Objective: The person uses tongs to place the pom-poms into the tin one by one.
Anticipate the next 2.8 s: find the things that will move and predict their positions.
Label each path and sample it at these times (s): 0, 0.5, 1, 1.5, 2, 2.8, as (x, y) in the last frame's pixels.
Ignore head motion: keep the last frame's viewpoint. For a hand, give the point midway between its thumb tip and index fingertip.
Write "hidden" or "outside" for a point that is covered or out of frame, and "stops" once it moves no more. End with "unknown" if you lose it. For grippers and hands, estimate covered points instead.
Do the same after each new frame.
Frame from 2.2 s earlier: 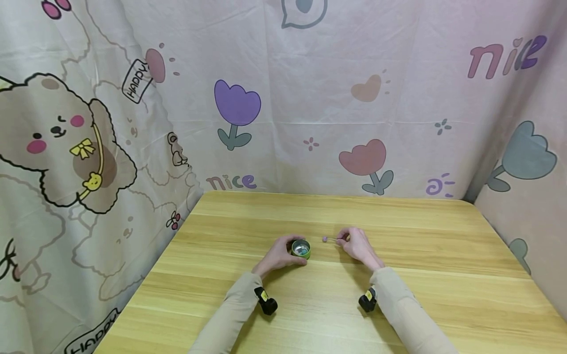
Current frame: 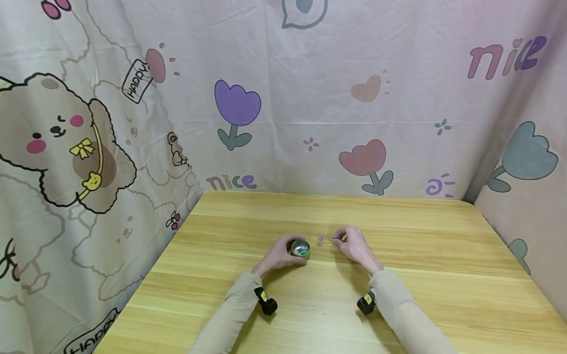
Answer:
small wooden tongs: (333, 239) (327, 241) (320, 242) (321, 243) (343, 241) (356, 247)
purple pom-pom: (320, 239) (313, 241) (306, 242) (301, 250) stops
right hand: (329, 243) (321, 246) (315, 248) (317, 247) (338, 245) (354, 252)

